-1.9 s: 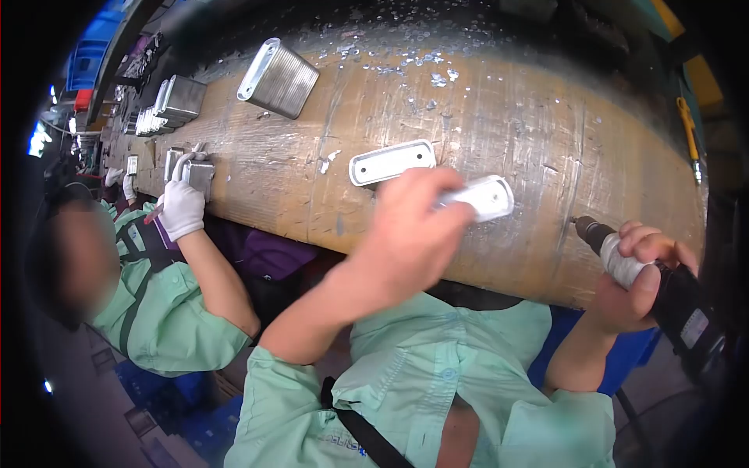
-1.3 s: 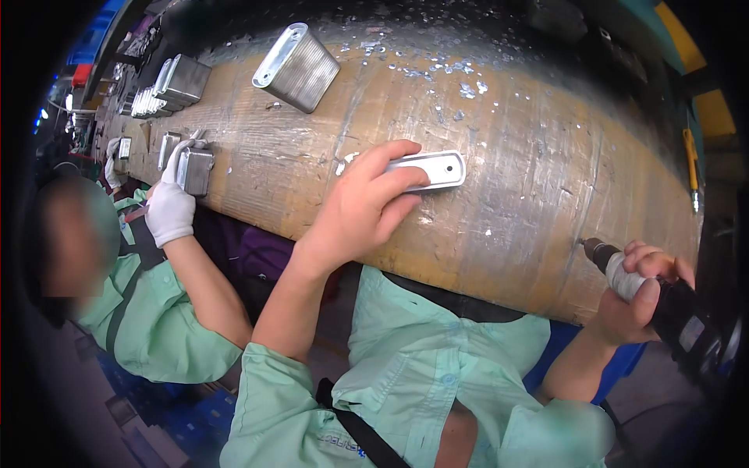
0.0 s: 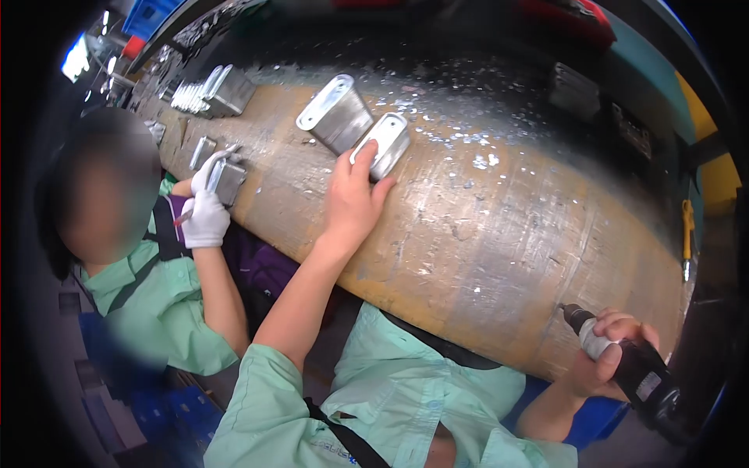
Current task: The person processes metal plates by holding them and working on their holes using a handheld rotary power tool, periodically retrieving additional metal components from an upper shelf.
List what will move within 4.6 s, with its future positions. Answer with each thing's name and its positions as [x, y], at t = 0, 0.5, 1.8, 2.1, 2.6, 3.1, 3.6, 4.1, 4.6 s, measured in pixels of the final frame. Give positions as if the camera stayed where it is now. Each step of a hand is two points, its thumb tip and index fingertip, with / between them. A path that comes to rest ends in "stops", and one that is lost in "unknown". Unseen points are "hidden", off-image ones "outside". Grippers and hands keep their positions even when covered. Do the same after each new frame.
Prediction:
black rotary power drill with taped grip: [620, 357] [645, 374] [646, 361] [644, 372] [629, 331] [610, 303] [569, 299] [537, 296] [647, 373]
stack of oblong metal plates: [573, 95] [573, 95] [523, 273] [509, 285] [506, 284] [506, 284] [503, 283] [507, 286] [519, 283]
oblong metal plate with two holes: hidden hidden [519, 268] [509, 283] [509, 283] [510, 283] [510, 283] [508, 285] [520, 284]
left hand: [387, 181]/[372, 146] [545, 148]/[544, 94] [510, 285]/[548, 242] [493, 294]/[532, 253] [493, 298]/[504, 263] [491, 294]/[503, 261] [489, 295]/[501, 263] [491, 296]/[501, 266] [502, 300]/[519, 268]
right hand: [610, 353]/[650, 323] [615, 364]/[656, 339] [649, 355]/[666, 335] [657, 373]/[678, 338] [667, 342]/[685, 270] [645, 309]/[654, 255] [614, 309]/[622, 232] [570, 313]/[583, 246] [672, 390]/[694, 355]

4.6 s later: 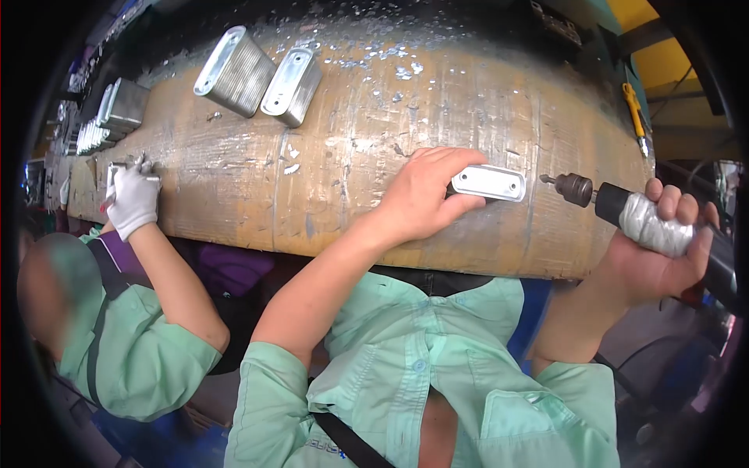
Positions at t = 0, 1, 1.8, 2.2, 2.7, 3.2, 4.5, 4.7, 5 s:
black rotary power drill with taped grip: [667, 229] [652, 207] [625, 181] [623, 177] [590, 167] [597, 170] [640, 237] [643, 211] [631, 193]
oblong metal plate with two holes: [488, 183] [388, 171] [389, 171] [389, 171] [389, 171] [389, 171] hidden hidden hidden
oblong metal plate with two holes: hidden [494, 181] [494, 181] [494, 181] [494, 181] [494, 181] [392, 168] stops
left hand: [476, 203]/[482, 162] [391, 186]/[387, 152] [386, 183]/[384, 149] [386, 183]/[384, 151] [385, 184]/[382, 151] [390, 187]/[386, 144] [393, 186]/[393, 169] stops
right hand: [701, 237]/[707, 198] [680, 197]/[680, 150] [672, 184]/[667, 132] [668, 182]/[666, 127] [651, 178]/[642, 106] [648, 180]/[642, 95] [674, 251]/[680, 189] [680, 222]/[684, 164] [662, 196]/[666, 143]

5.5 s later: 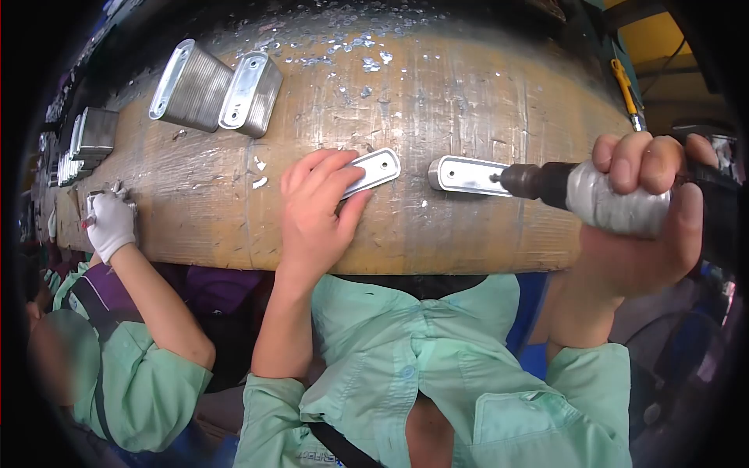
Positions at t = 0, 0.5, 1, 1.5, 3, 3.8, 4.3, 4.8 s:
black rotary power drill with taped grip: [641, 201] [573, 155] [648, 245] [623, 279] [637, 184] [595, 134] [631, 222] [621, 214]
oblong metal plate with two holes: [477, 177] [477, 177] [477, 177] [447, 174] [363, 168] [363, 168] [363, 168] hidden
oblong metal plate with two holes: hidden hidden hidden [476, 179] [476, 179] [476, 179] [476, 166] [363, 167]
left hand: [361, 192]/[358, 173] [356, 192]/[351, 173] [422, 202]/[428, 152] [442, 197]/[449, 151] unknown
right hand: [689, 204]/[689, 131] [616, 136]/[604, 46] [679, 253]/[687, 172] [623, 278]/[649, 218] [674, 184]/[669, 112] [609, 123]/[597, 39] [613, 210]/[631, 152] [616, 206]/[630, 151]

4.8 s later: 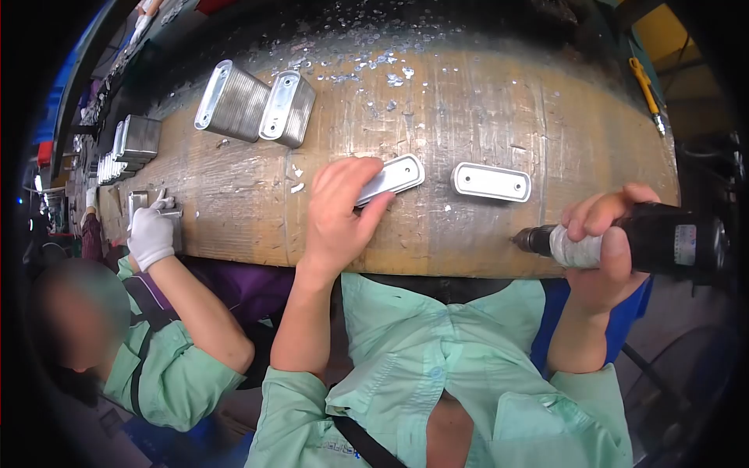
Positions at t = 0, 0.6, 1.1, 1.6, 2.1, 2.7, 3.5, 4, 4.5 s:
black rotary power drill with taped grip: [614, 245] [631, 227] [616, 202] [574, 199] [545, 173] [606, 295] [631, 265] [625, 216] [606, 212]
oblong metal plate with two holes: [491, 181] [491, 181] [491, 181] [491, 181] [491, 181] [491, 192] [389, 182] stops
left hand: [393, 195]/[385, 168] [388, 202]/[383, 186] [389, 200]/[383, 182] [384, 202]/[378, 184] [384, 202]/[378, 184] [488, 211]/[505, 176] [392, 201]/[387, 189] stops
right hand: [609, 237]/[634, 179] [663, 236]/[677, 155] [642, 200]/[650, 132] [629, 194]/[617, 95] [539, 158]/[546, 74] [597, 284]/[636, 233] [654, 267]/[677, 189] [645, 206]/[656, 143] [629, 193]/[637, 109]

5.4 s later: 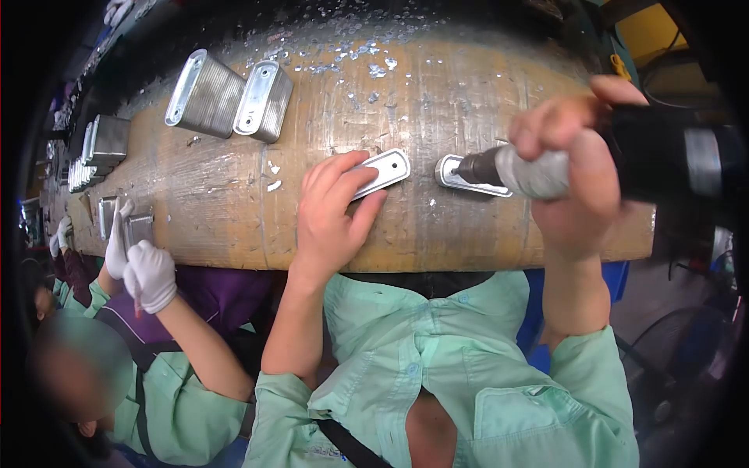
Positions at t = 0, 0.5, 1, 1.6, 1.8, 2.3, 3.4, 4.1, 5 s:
black rotary power drill with taped grip: [585, 164] [621, 245] [611, 233] [629, 200] [619, 186] [613, 176] [626, 236] [616, 237] [622, 190]
oblong metal plate with two holes: [477, 177] [482, 174] [375, 172] [377, 172] [377, 172] [377, 172] [377, 172] hidden hidden
oblong metal plate with two holes: hidden hidden [477, 176] [477, 176] [477, 176] [477, 176] [477, 176] [436, 167] [378, 173]
left hand: [377, 195]/[372, 171] [482, 194]/[499, 159] [371, 193]/[369, 176] [380, 193]/[375, 179] [379, 192]/[374, 178] [377, 192]/[372, 178] [412, 198]/[415, 169] [432, 193]/[435, 172] [381, 193]/[375, 178]
right hand: [600, 159]/[602, 81] [614, 235]/[630, 189] [619, 228]/[629, 176] [654, 189]/[655, 128] [640, 172]/[641, 116] [632, 156]/[630, 97] [640, 232]/[653, 154] [614, 230]/[631, 180] [640, 181]/[643, 122]

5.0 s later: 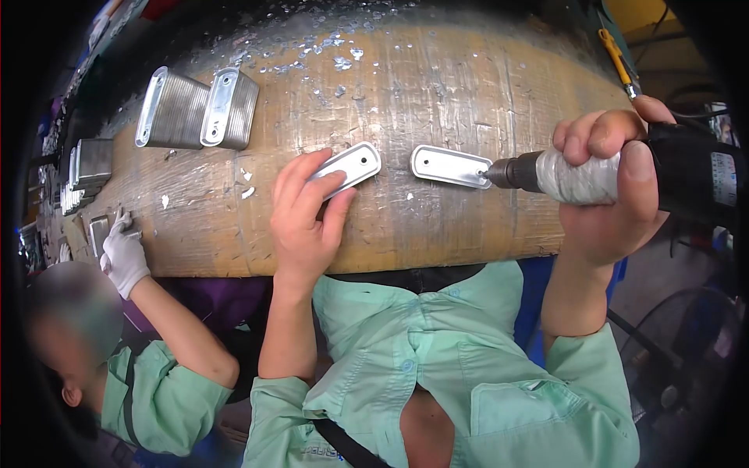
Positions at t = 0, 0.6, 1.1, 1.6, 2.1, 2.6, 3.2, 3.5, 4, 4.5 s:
black rotary power drill with taped grip: [614, 175] [600, 170] [523, 130] [639, 202] [645, 225] [639, 209] [617, 189] [596, 173] [563, 156] [544, 151]
oblong metal plate with two holes: [453, 166] [453, 166] [453, 166] [453, 166] [456, 170] [324, 169] [344, 169] [347, 170] stops
left hand: [348, 193]/[338, 177] [343, 192]/[336, 176] [342, 193]/[335, 177] [363, 203]/[358, 177] [458, 191]/[475, 166] [337, 195]/[330, 169] [354, 187]/[345, 171] stops
right hand: [637, 164]/[637, 90] [637, 167]/[630, 73] [525, 111]/[530, 28] [638, 185]/[660, 110] [643, 210]/[664, 174] [652, 200]/[659, 161] [658, 201]/[656, 115] [641, 181]/[634, 92] [611, 187]/[613, 95] [615, 172]/[593, 50]

